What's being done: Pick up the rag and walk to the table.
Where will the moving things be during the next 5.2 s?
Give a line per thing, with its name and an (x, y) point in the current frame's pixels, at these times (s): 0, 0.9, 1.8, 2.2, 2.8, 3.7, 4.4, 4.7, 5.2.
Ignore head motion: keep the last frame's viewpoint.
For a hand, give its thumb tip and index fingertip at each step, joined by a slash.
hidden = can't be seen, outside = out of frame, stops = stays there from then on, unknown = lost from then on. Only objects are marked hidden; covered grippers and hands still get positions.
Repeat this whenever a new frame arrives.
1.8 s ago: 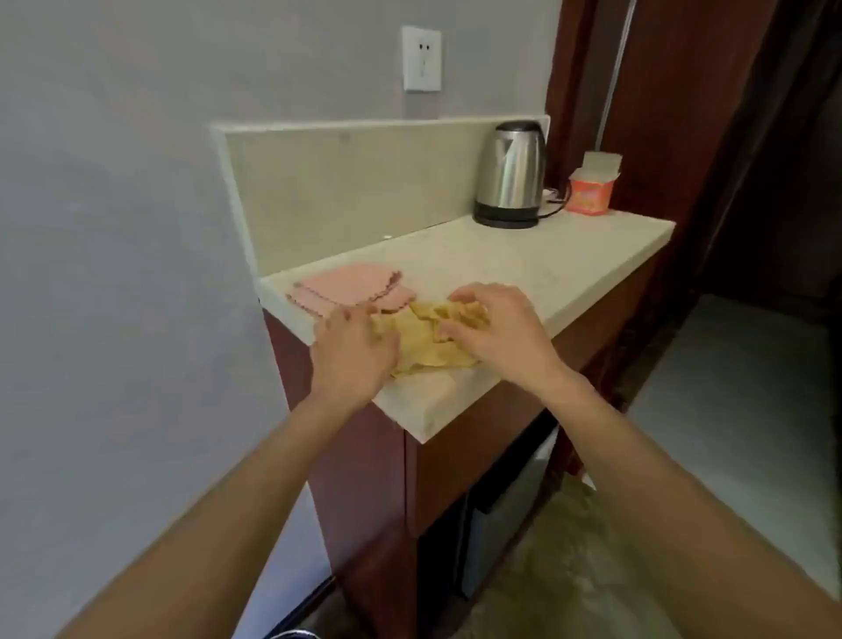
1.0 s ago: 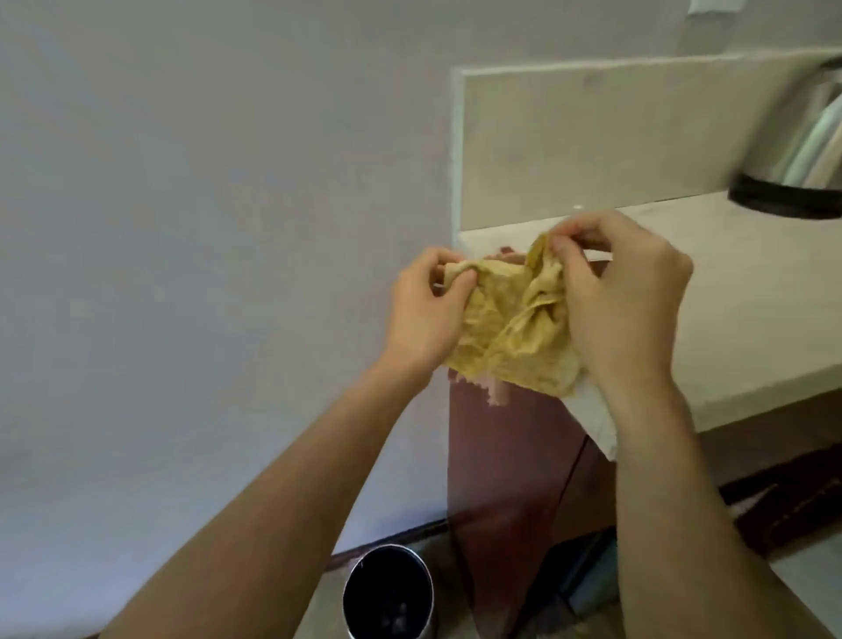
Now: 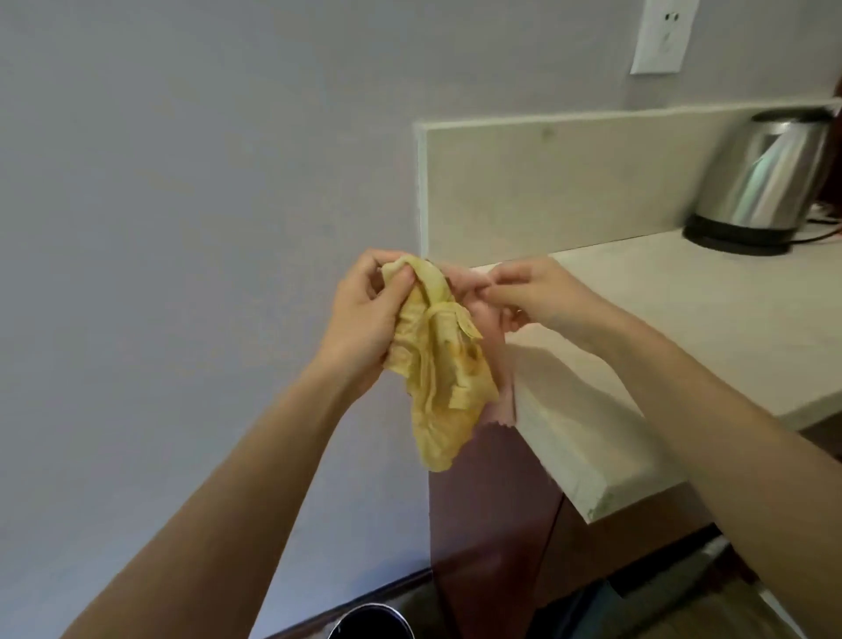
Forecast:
yellow rag: (441, 362) (200, 462) hidden hidden hidden hidden hidden hidden hidden
pink cloth with zigzag edges: (492, 345) (440, 350) hidden hidden hidden hidden hidden hidden hidden
left hand: (408, 266)/(417, 268) (149, 365)/(151, 364) unknown
right hand: (483, 296)/(476, 304) (180, 377)/(210, 338) unknown

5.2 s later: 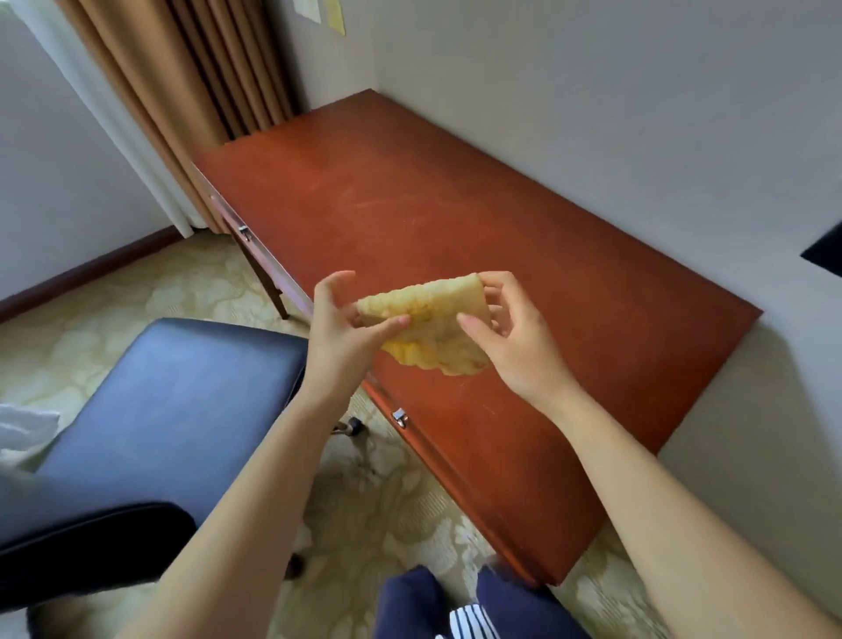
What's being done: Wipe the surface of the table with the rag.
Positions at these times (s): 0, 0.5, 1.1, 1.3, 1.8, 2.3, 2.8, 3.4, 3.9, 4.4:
yellow rag: (429, 324) (510, 390) (605, 405) (663, 362) (668, 362) (632, 372) (650, 418) (599, 386) (598, 478) (490, 378)
left hand: (408, 316)/(365, 276) (481, 330)/(479, 339) (577, 354)/(568, 341) (579, 363)/(586, 356) (513, 412)/(527, 417) (500, 473)/(487, 459) (517, 497)/(462, 441) (491, 505)/(462, 444) (487, 508)/(469, 458) (468, 517)/(445, 467)
right hand: (458, 315)/(462, 288) (544, 356)/(489, 357) (610, 372)/(583, 377) (693, 339)/(649, 344) (643, 395)/(643, 365) (607, 386)/(599, 362) (653, 442)/(632, 426) (578, 409)/(567, 377) (625, 499)/(587, 499) (476, 403)/(458, 377)

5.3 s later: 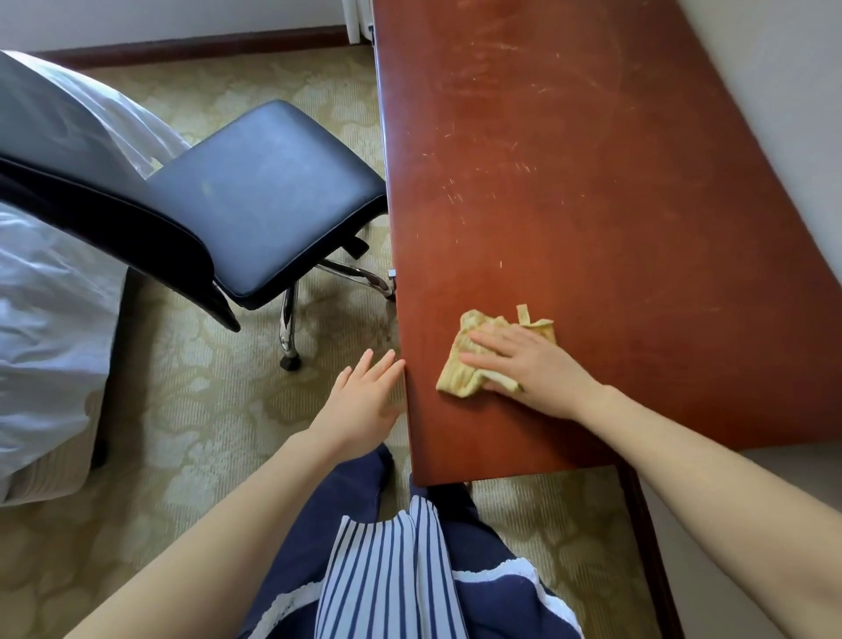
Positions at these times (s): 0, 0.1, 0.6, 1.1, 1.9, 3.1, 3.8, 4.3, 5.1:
yellow rag: (489, 350) (481, 320) (447, 378) (608, 374) (507, 395) (573, 330) (638, 299) (609, 370) (800, 345)
left hand: (397, 400)/(400, 350) (390, 397)/(391, 348) (380, 380)/(370, 319) (443, 393)/(423, 319) (427, 350)/(416, 336) (495, 414)/(457, 311) (495, 413)/(459, 311) (510, 410)/(485, 303) (588, 418)/(537, 307)
right hand: (485, 381)/(463, 353) (465, 345)/(450, 310) (416, 422)/(399, 389) (584, 406)/(570, 364) (478, 423)/(470, 387) (556, 354)/(537, 322) (601, 296)/(607, 271) (590, 393)/(581, 360) (761, 334)/(776, 308)

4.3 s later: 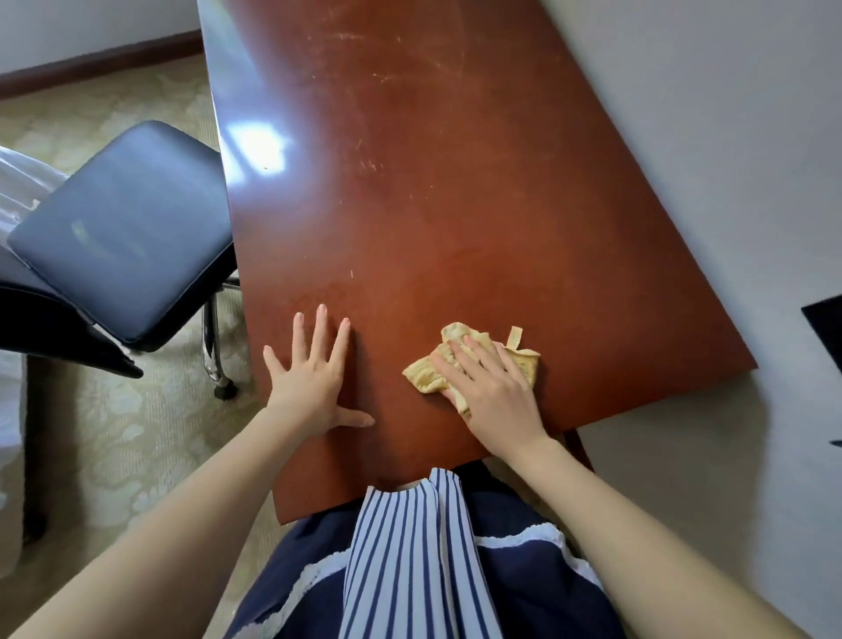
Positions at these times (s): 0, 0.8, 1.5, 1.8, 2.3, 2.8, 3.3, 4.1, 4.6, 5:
yellow rag: (468, 362) (648, 303) (667, 363) (713, 313) (541, 313) (660, 305) (564, 247) (612, 287) (622, 222) (483, 260)
left hand: (377, 422)/(339, 316) (457, 414)/(397, 309) (456, 415)/(400, 308) (440, 415)/(403, 307) (422, 424)/(402, 309) (423, 423)/(403, 307) (423, 423)/(402, 306) (423, 423)/(402, 307) (424, 422)/(401, 306) (426, 416)/(402, 307)
right hand: (453, 389)/(440, 357) (613, 299)/(626, 270) (630, 372)/(645, 341) (680, 294)/(699, 274) (509, 330)/(508, 296) (624, 307)/(638, 278) (535, 252)/(536, 223) (590, 297)/(583, 258) (584, 218)/(594, 194) (455, 275)/(445, 243)

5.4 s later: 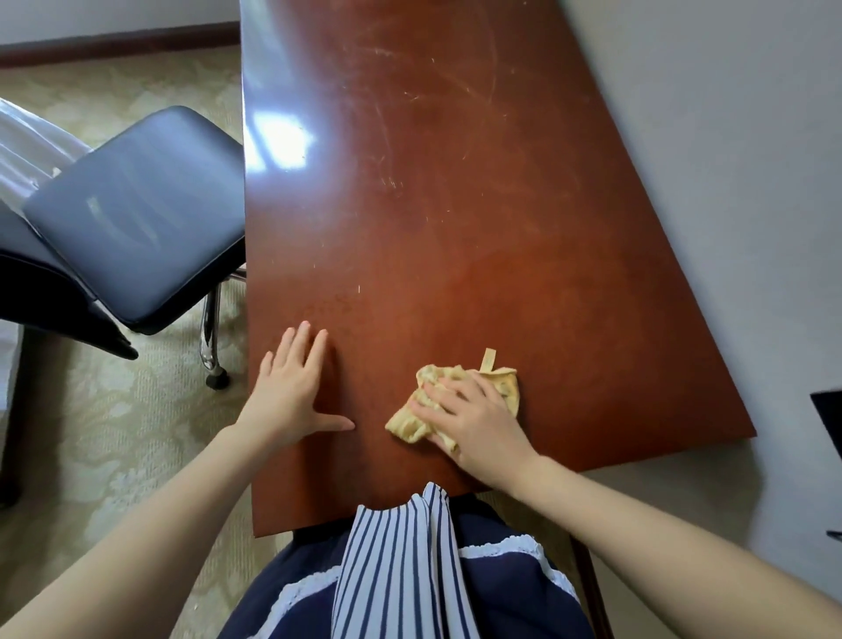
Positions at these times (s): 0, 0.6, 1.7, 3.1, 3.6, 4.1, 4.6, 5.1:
yellow rag: (455, 399) (429, 256) (431, 288) (296, 306) (277, 317) (343, 481) (490, 400) (338, 461)
left hand: (355, 425)/(319, 324) (326, 430)/(279, 333) (314, 433)/(279, 331) (225, 436)/(192, 353) (199, 416)/(188, 333) (260, 417)/(252, 357) (266, 406)/(287, 365) (253, 380)/(291, 342)
right hand: (435, 439)/(417, 408) (403, 255)/(402, 234) (427, 312)/(414, 286) (292, 322)/(261, 314) (250, 342)/(234, 314) (341, 520)/(299, 498) (461, 401)/(468, 373) (303, 461)/(319, 432)

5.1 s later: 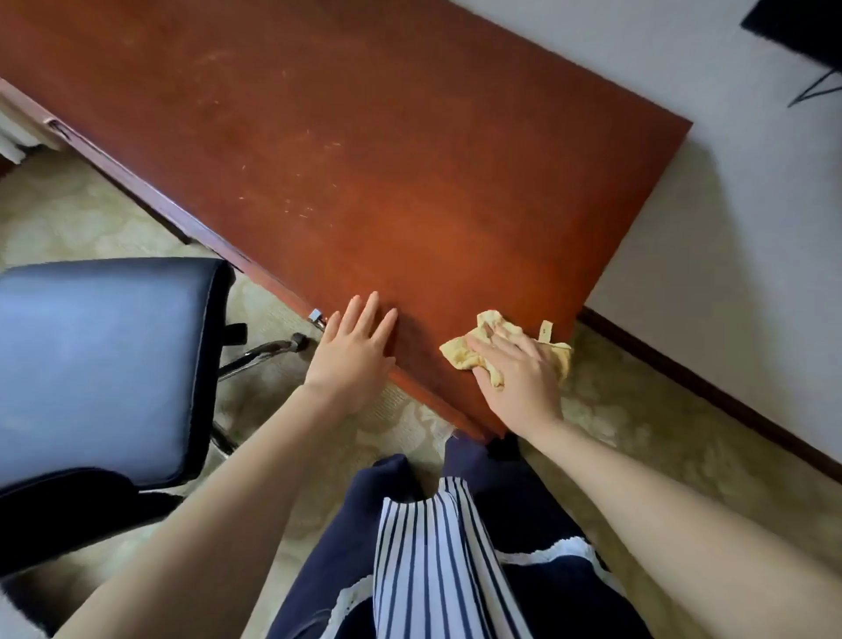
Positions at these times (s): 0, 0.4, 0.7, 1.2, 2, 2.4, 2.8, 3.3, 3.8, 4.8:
yellow rag: (501, 348) (485, 403) (483, 314) (466, 171) (428, 223) (516, 209) (555, 150) (491, 131) (560, 183) (572, 167)
left hand: (391, 348)/(392, 299) (385, 352)/(396, 305) (360, 336)/(371, 284) (344, 234)/(350, 182) (396, 172)/(414, 136) (424, 198)/(457, 134) (424, 205)/(457, 134) (426, 197)/(456, 134) (458, 170)/(484, 105) (488, 169)/(492, 88)
right hand: (475, 374)/(469, 343) (472, 432)/(458, 397) (469, 328)/(464, 298) (445, 175)/(450, 149) (409, 234)/(405, 212) (496, 225)/(505, 207) (551, 145)/(559, 128) (485, 134)/(477, 117) (548, 203)/(556, 179) (566, 183)/(555, 156)

